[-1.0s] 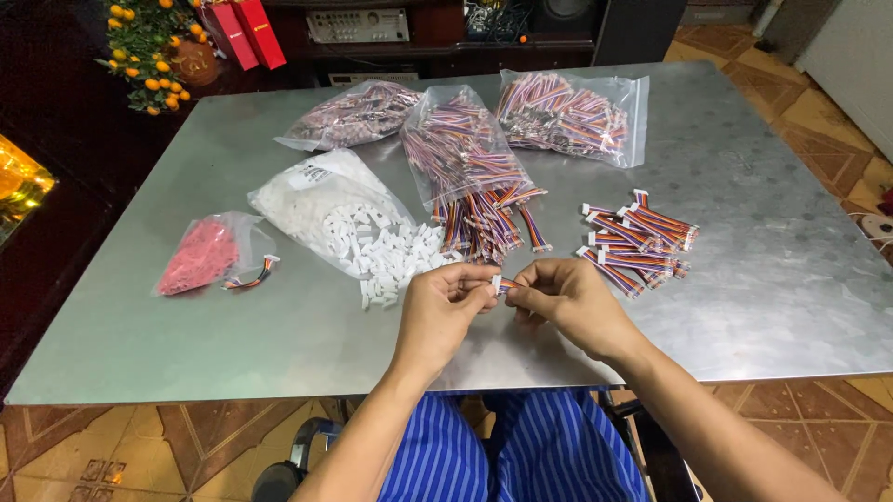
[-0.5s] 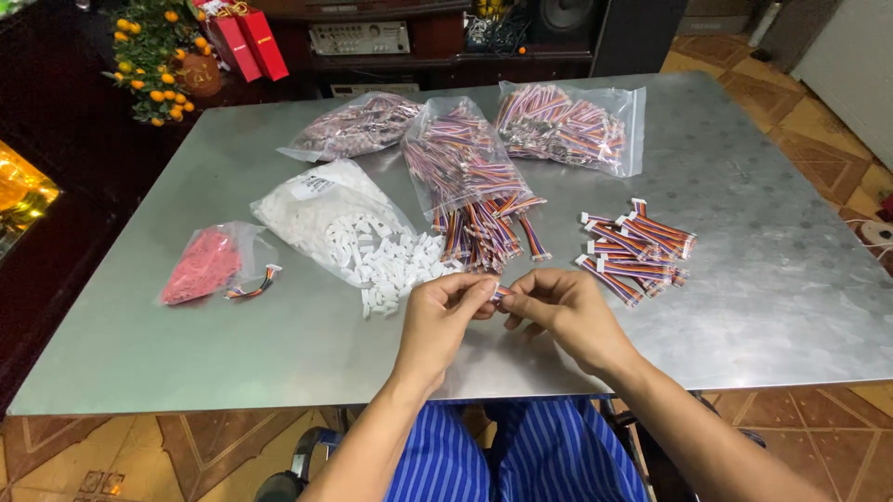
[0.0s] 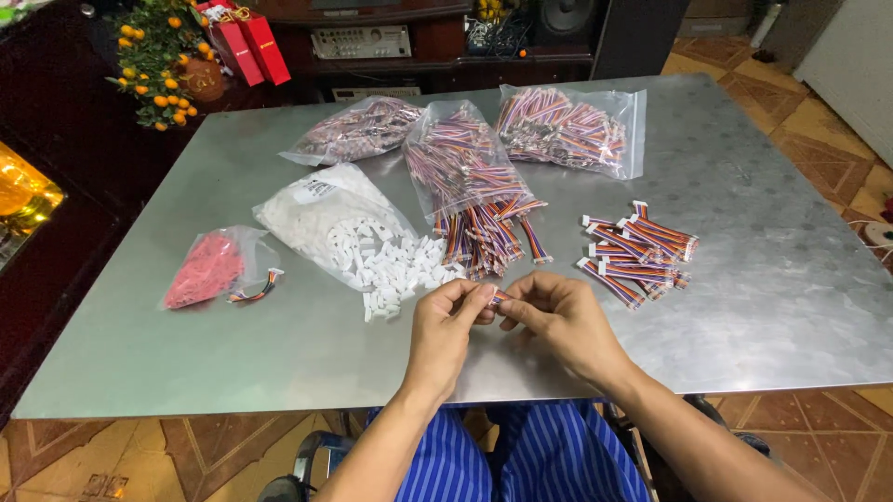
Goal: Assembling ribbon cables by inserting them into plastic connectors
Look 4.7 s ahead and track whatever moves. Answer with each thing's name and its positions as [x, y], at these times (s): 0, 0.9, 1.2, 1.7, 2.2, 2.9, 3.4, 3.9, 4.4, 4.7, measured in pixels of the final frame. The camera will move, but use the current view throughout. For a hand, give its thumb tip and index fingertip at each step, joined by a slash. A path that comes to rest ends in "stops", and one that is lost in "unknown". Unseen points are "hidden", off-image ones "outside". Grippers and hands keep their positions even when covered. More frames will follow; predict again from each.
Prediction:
multicolored ribbon cable with white connector: [502, 300] [504, 298] [503, 298] [501, 298] [497, 300] [542, 270] [575, 249] [607, 230] stops
multicolored ribbon cable: [533, 238] [533, 238] [533, 238] [533, 238] [533, 238] [533, 238] [528, 236] [511, 273] [510, 284] [514, 295]
left hand: [490, 287]/[496, 296] [491, 282]/[498, 302] [486, 283]/[488, 307] [485, 279]/[487, 305] [484, 282]/[484, 306] [475, 295]/[490, 276] [469, 296]/[480, 287] [504, 309]/[505, 307] [507, 319]/[504, 324] [510, 324]/[509, 326]
right hand: [499, 308]/[501, 307] [503, 298]/[503, 307] [493, 306]/[497, 315] [496, 306]/[499, 314] [499, 304]/[500, 313] [538, 271]/[532, 274] [530, 254]/[543, 238] [504, 302]/[497, 296] [497, 306]/[503, 307] [498, 303]/[504, 305]

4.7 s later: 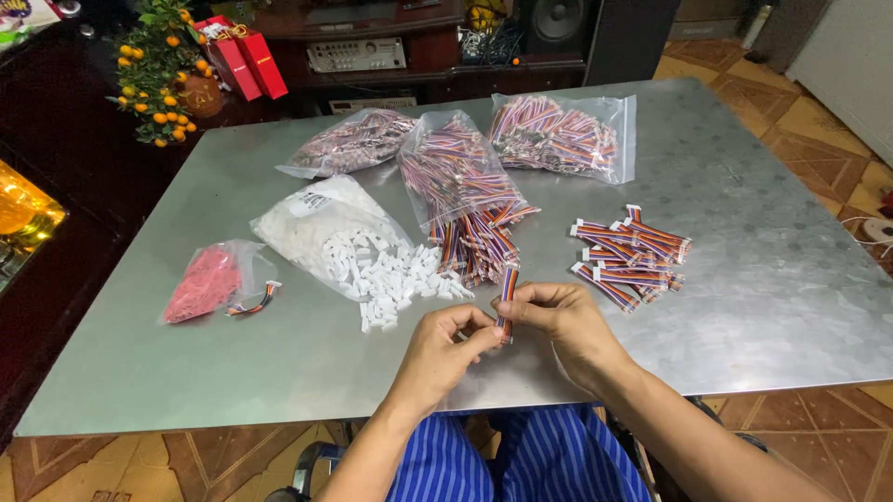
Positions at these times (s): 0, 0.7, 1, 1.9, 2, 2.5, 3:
multicolored ribbon cable: [507, 303] [499, 344] [481, 338] [520, 295] [519, 297] [517, 304] [519, 308]
small white plastic connector: hidden hidden hidden [431, 303] [431, 303] [483, 295] [486, 299]
left hand: [504, 331]/[503, 333] [494, 313]/[493, 316] [489, 310]/[486, 315] [435, 309]/[433, 302] [433, 307]/[433, 301] [477, 297]/[485, 284] [478, 299]/[489, 284]
right hand: [492, 311]/[498, 312] [482, 324]/[503, 350] [486, 321]/[496, 339] [505, 295]/[506, 300] [504, 298]/[505, 301] [497, 303]/[499, 313] [503, 307]/[505, 318]

